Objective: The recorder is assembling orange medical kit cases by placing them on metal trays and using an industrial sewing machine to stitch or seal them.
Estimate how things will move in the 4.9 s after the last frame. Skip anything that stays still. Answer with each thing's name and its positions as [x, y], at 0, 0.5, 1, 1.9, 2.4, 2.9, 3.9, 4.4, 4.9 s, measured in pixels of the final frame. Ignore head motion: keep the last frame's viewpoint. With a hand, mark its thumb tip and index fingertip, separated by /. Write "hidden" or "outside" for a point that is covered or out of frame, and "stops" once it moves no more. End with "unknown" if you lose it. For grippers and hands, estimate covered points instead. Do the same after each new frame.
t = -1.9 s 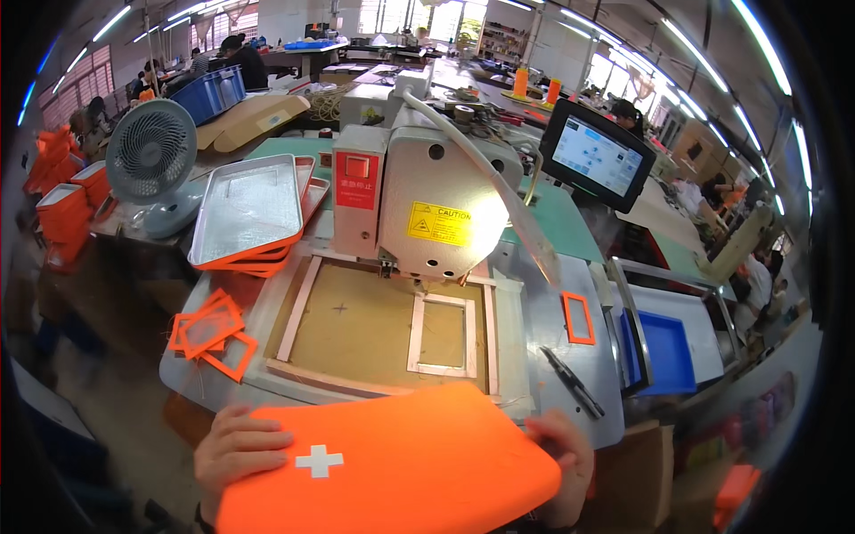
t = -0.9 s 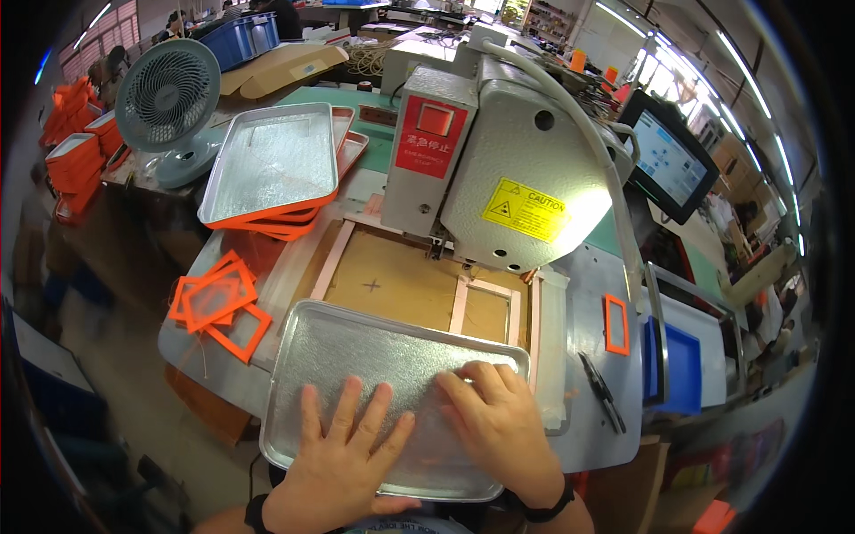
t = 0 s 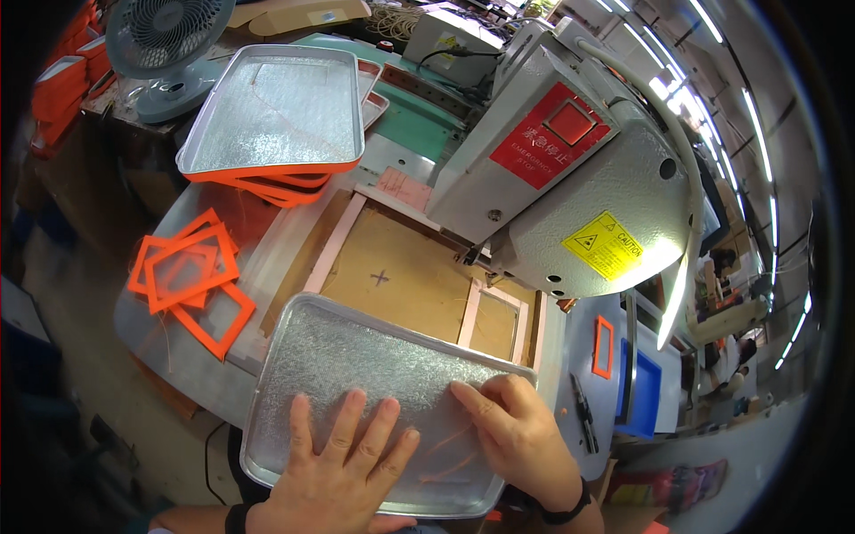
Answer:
right hand: [481, 418]/[461, 397] [488, 416]/[469, 398] [467, 409]/[479, 395] [491, 412]/[468, 394] [496, 420]/[470, 393] [499, 422]/[474, 403] [505, 427]/[485, 410] [501, 429]/[482, 410] [503, 430]/[492, 406]

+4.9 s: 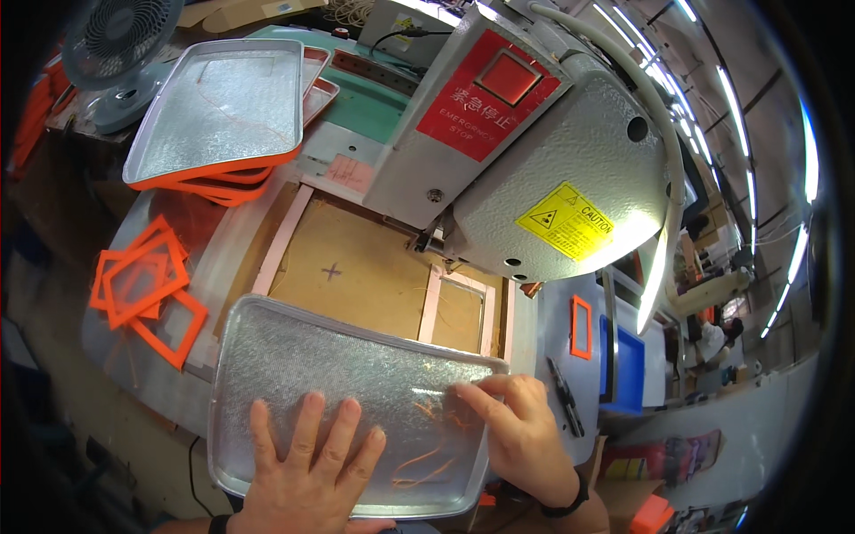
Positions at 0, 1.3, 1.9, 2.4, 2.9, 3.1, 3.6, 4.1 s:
right hand: [478, 422]/[463, 399] [484, 425]/[464, 405] [497, 422]/[475, 403] [490, 439]/[469, 422] [480, 460]/[464, 446] [477, 432]/[479, 416] [459, 475]/[460, 469] [454, 435]/[469, 431]

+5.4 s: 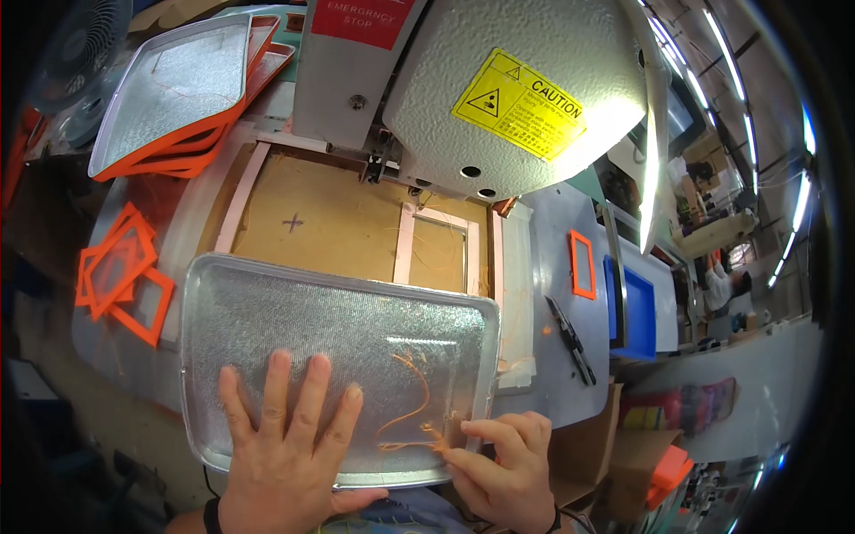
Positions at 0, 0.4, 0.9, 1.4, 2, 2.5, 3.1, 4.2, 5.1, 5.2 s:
left hand: [371, 497]/[356, 392] [371, 495]/[355, 392] [376, 494]/[355, 392] [377, 494]/[356, 391] [385, 493]/[350, 400] [385, 492]/[362, 392] [381, 491]/[361, 396] [329, 448]/[348, 394] unknown
right hand: [457, 461]/[451, 436] [452, 473]/[446, 445] [450, 472]/[452, 453] [455, 471]/[454, 449] [397, 498]/[407, 456] [395, 486]/[416, 458] [425, 446]/[425, 438] [448, 447]/[456, 401] [491, 435]/[486, 396] [485, 432]/[478, 399]

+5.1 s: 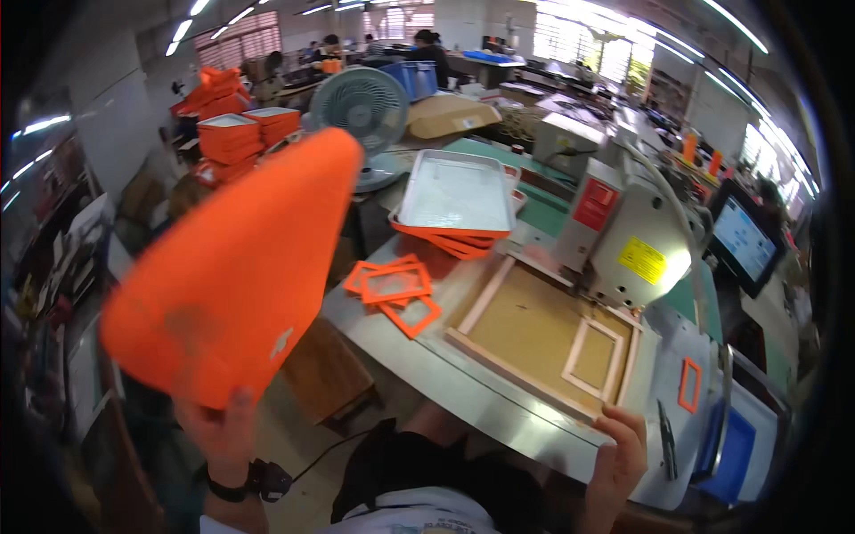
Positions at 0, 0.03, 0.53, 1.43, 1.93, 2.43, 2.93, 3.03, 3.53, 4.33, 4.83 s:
orange case shell with silver lining and white cross: [238, 280] [192, 275] [248, 359] [304, 415] [298, 421] [304, 424] [315, 427] [313, 427] [317, 428] [330, 432] [329, 436]
left hand: [257, 398]/[223, 349] [216, 384]/[191, 344] [226, 384]/[226, 370] [261, 448]/[264, 414] [261, 458]/[264, 426] [266, 459]/[269, 427] [274, 462]/[277, 427] [272, 462]/[278, 427] [278, 467]/[283, 431] [282, 466]/[287, 432] [299, 402]/[287, 351]
right hand: [598, 443]/[601, 424] [595, 439]/[596, 423] [527, 432]/[521, 423] [351, 387]/[363, 342] [345, 409]/[361, 347] [350, 416]/[359, 349] [365, 404]/[373, 361] [362, 404]/[369, 360] [372, 396]/[371, 361] [366, 401]/[375, 362] [348, 441]/[351, 402]

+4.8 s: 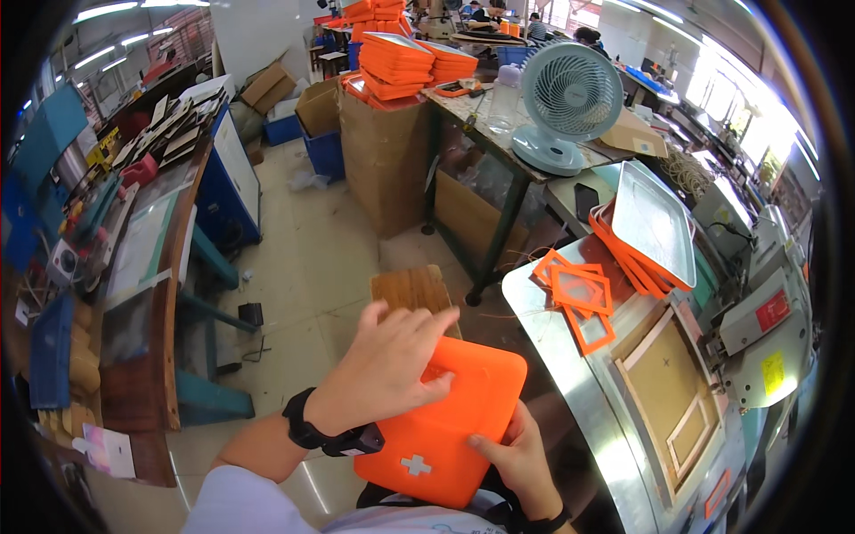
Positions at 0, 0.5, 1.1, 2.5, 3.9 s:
orange case shell with silver lining and white cross: [444, 421] [444, 416] [446, 405] [318, 337] [416, 400]
left hand: [439, 378]/[449, 314] [413, 363]/[446, 328] [398, 375]/[403, 311] [329, 342]/[328, 326] [379, 401]/[383, 359]
right hand: [469, 435]/[481, 391] [471, 431]/[483, 391] [478, 428]/[489, 389] [475, 425]/[472, 404] [472, 404]/[482, 375]

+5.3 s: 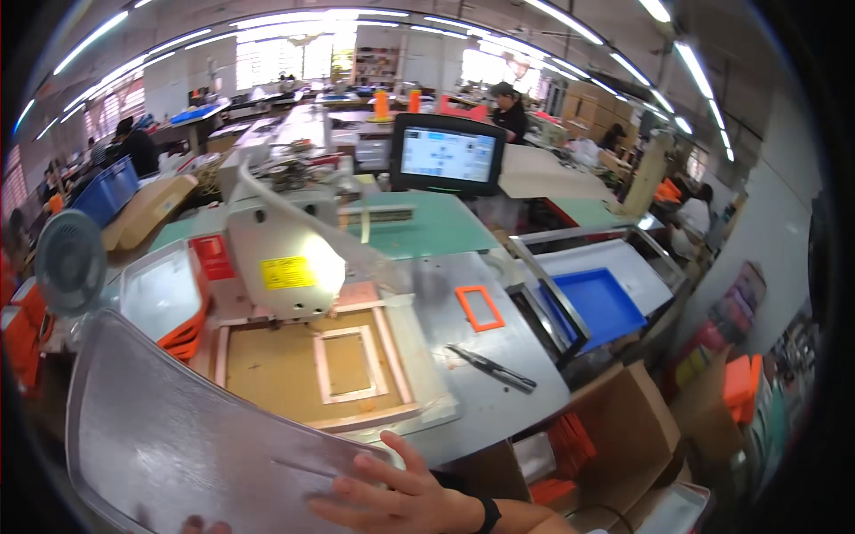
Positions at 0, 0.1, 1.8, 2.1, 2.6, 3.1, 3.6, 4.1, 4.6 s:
orange case shell with silver lining and white cross: [200, 454] [233, 435] [597, 305] [590, 318] stops
orange case shell with silver lining: [160, 287] [160, 287] [169, 286] [156, 303] [264, 441] [344, 464] [375, 463] [335, 462] [346, 510]
left hand: outside outside [142, 333]/[126, 332] [127, 345]/[125, 332] outside/[229, 511] [317, 491]/[307, 460] [352, 503]/[329, 468] [305, 448]/[314, 422] [339, 458]/[329, 454]
right hand: [344, 498]/[326, 508] [376, 491]/[361, 497] [584, 333]/[572, 326] [487, 412]/[468, 412] [308, 425]/[308, 376] [378, 466]/[381, 438] [345, 479]/[351, 471] [403, 463]/[385, 452] [388, 489]/[365, 464]

